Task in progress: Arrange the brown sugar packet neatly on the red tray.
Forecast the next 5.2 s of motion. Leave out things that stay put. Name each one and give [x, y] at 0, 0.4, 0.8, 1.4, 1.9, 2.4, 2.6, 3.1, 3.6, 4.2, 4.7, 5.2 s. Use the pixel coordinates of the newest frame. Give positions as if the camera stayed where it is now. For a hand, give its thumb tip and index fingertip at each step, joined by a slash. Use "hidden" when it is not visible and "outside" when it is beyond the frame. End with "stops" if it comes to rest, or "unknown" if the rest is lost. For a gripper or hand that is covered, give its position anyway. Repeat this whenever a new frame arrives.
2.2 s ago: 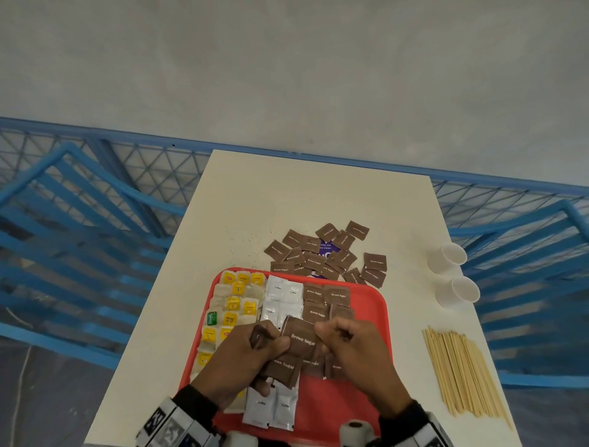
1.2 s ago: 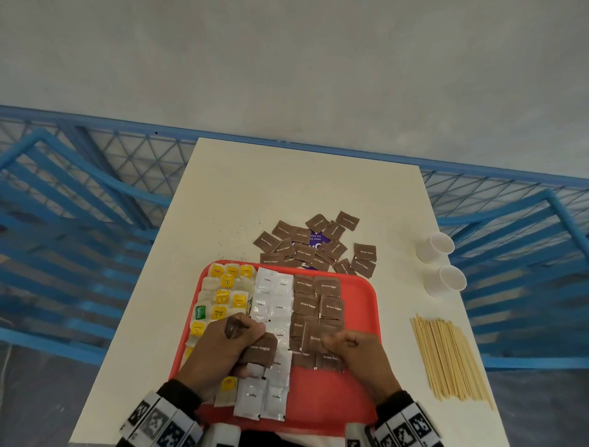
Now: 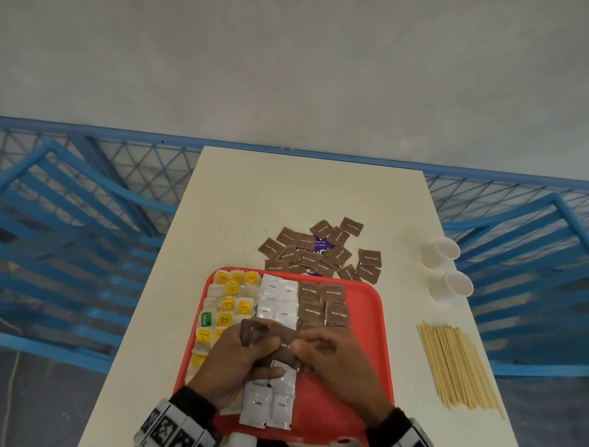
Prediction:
brown sugar packet: [285, 344] [298, 345] [301, 337] [336, 364] stops
brown sugar packet: hidden hidden hidden hidden [280, 347] [294, 339] [298, 337] [306, 337] [299, 341] [318, 394] [309, 389] [311, 392]
brown sugar packet: hidden hidden hidden [252, 356] [256, 337] [258, 334] [261, 332] [264, 332] [259, 328] [228, 341] [247, 346] [293, 328]
left hand: [279, 341]/[286, 331] [285, 331]/[287, 339] [289, 326]/[293, 334] [273, 355]/[278, 343] [285, 344]/[296, 334] [286, 332]/[291, 344] [286, 330]/[290, 339] [291, 330]/[290, 344] [286, 336]/[285, 339] [252, 340]/[254, 342] [247, 329]/[264, 332] [296, 343]/[302, 345]
right hand: [293, 347]/[293, 347] [310, 338]/[315, 351] [324, 334]/[340, 353] [348, 368]/[350, 375] [341, 322]/[355, 345] [295, 351]/[296, 335] [303, 338]/[314, 347] [306, 335]/[306, 334] [306, 333]/[306, 332] [324, 403]/[334, 413] [318, 385]/[329, 399] [308, 324]/[311, 337]

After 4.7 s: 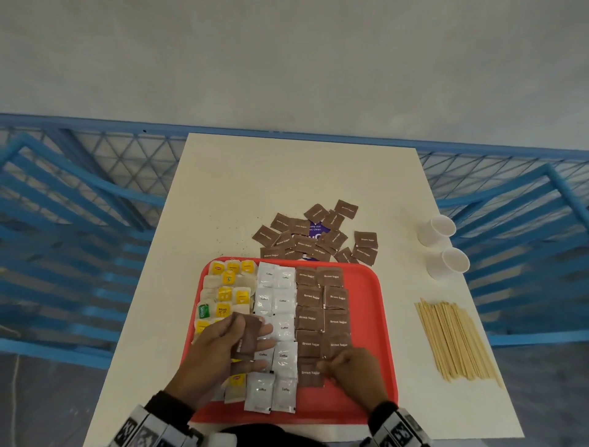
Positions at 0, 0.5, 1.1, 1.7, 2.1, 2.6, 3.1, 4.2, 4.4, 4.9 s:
brown sugar packet: [246, 335] [291, 315] [320, 340] [318, 375] [310, 371] stops
bunch of brown sugar packets: [296, 244] [296, 244] [296, 244] [296, 244] [296, 244] [296, 244] [297, 241] [291, 239] [288, 233] [289, 241]
left hand: [243, 319]/[262, 320] [295, 330]/[300, 331] [315, 330]/[327, 348] [267, 340]/[281, 347] [265, 345]/[277, 357] [254, 273]/[243, 295] [265, 238]/[263, 245] [256, 236]/[255, 235] [262, 223]/[259, 223] [276, 253]/[276, 242]
right hand: [319, 367]/[330, 380] [305, 310]/[309, 323] [330, 321]/[330, 325] [325, 379]/[332, 383] [315, 369]/[331, 385] [334, 289]/[344, 301] [324, 232]/[349, 228] [329, 236]/[331, 235] [313, 242]/[317, 237] [307, 250]/[310, 241]

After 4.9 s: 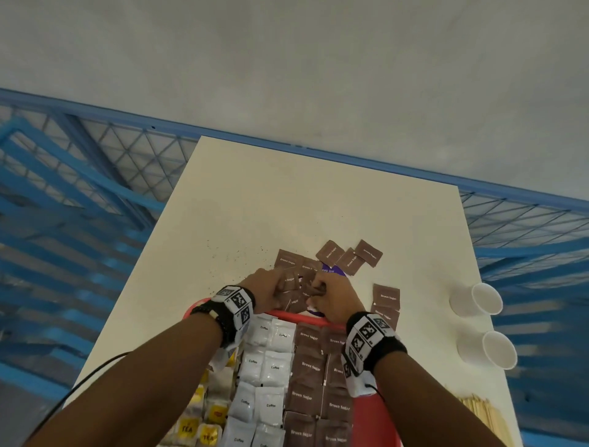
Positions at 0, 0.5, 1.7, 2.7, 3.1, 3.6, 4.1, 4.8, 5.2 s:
bunch of brown sugar packets: [294, 290] [297, 328] [272, 414] [275, 439] outside outside outside outside outside
brown sugar packet: hidden hidden [321, 425] [332, 436] outside outside outside stops
left hand: [278, 301]/[280, 287] [290, 317]/[302, 319] [307, 415]/[297, 425] [315, 435]/outside [268, 441]/[272, 446] [258, 446]/[286, 438] outside outside outside
right hand: [315, 304]/[320, 297] [308, 337]/[301, 324] [320, 427]/[316, 417] outside/[350, 441] outside outside outside outside outside

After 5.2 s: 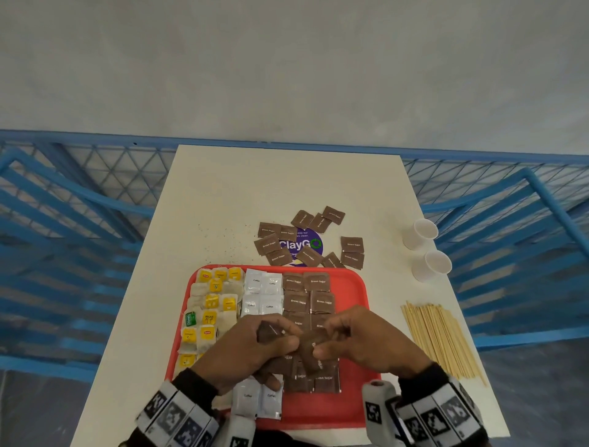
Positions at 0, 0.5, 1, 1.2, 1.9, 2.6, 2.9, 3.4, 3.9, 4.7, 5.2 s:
bunch of brown sugar packets: [273, 346] [272, 341] [286, 342] [272, 346] [260, 355] [255, 351] [252, 352] [225, 360] [228, 366] [244, 336] [258, 335]
brown sugar packet: [314, 352] [305, 330] [316, 321] [329, 352] [326, 377] stops
brown sugar packet: hidden hidden hidden hidden [271, 356] [293, 349] [292, 351] [313, 383] [295, 403] stops
brown sugar packet: hidden hidden hidden hidden hidden hidden hidden hidden hidden [273, 347] [310, 364]
left hand: [298, 341]/[300, 337] [290, 321]/[285, 335] [304, 321]/[302, 332] [290, 326]/[285, 338] [269, 359]/[281, 336] [284, 348]/[273, 368] [282, 355]/[271, 371] [252, 350]/[245, 365] [247, 343]/[254, 353] [268, 338]/[264, 343] [284, 341]/[278, 347]
right hand: [313, 353]/[322, 355] [309, 318]/[319, 331] [315, 324]/[315, 321] [334, 354]/[337, 361] [330, 383]/[347, 382] [305, 331]/[309, 358] [311, 325]/[312, 355] [327, 368]/[320, 378] [304, 400]/[315, 390] [284, 349]/[295, 355] [316, 356]/[316, 355]

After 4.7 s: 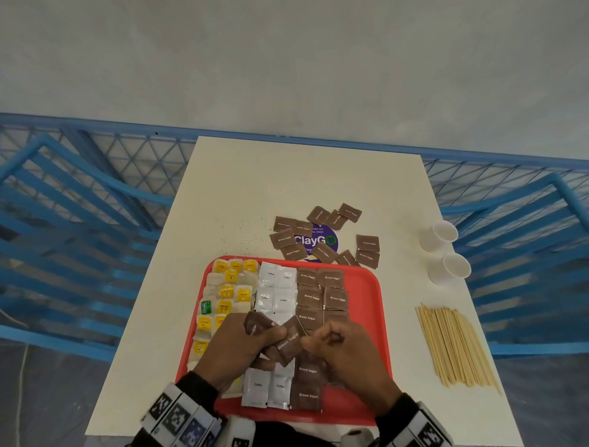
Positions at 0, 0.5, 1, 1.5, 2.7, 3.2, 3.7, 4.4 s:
bunch of brown sugar packets: [260, 327] [274, 327] [255, 326] [291, 336] hidden hidden hidden hidden
brown sugar packet: [290, 339] [325, 358] [337, 398] stops
brown sugar packet: hidden hidden hidden [302, 335] [309, 396] stops
left hand: [284, 330]/[280, 335] [300, 335]/[294, 340] [270, 325]/[276, 320] [302, 356]/[308, 314] [268, 330]/[249, 347] [273, 327]/[257, 344] [277, 237]/[267, 244] [288, 244]/[289, 222]
right hand: [300, 343]/[311, 349] [331, 352]/[331, 350] [350, 395]/[353, 393] [308, 337]/[309, 331] [321, 386]/[318, 392] [312, 366]/[325, 366] [367, 242]/[375, 236] [316, 229]/[320, 228]

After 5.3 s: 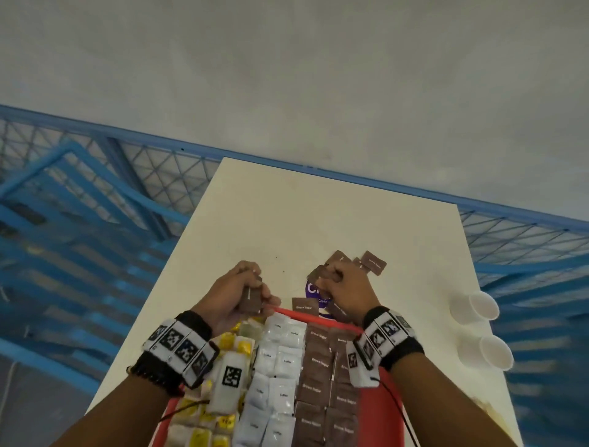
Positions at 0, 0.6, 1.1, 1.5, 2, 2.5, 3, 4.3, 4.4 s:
bunch of brown sugar packets: [251, 299] [306, 416] [300, 436] outside outside [269, 436] [280, 428] [276, 410] [277, 408]
brown sugar packet: [319, 276] [327, 425] [330, 442] outside [350, 437] outside outside stops
brown sugar packet: hidden hidden hidden hidden hidden outside outside [320, 428] [316, 417]
left hand: [258, 285]/[262, 275] [322, 408]/[320, 410] [322, 426]/[310, 430] [325, 438]/[308, 443] [314, 430]/[302, 442] [279, 434]/[278, 420] [301, 445]/[307, 427] [307, 415]/[304, 425] [307, 422]/[303, 414]
right hand: [323, 282]/[332, 284] [316, 431]/[335, 417] [344, 417]/outside [323, 411]/[325, 446] [361, 432]/[360, 433] outside outside [328, 436]/[329, 439] [326, 418]/[325, 424]

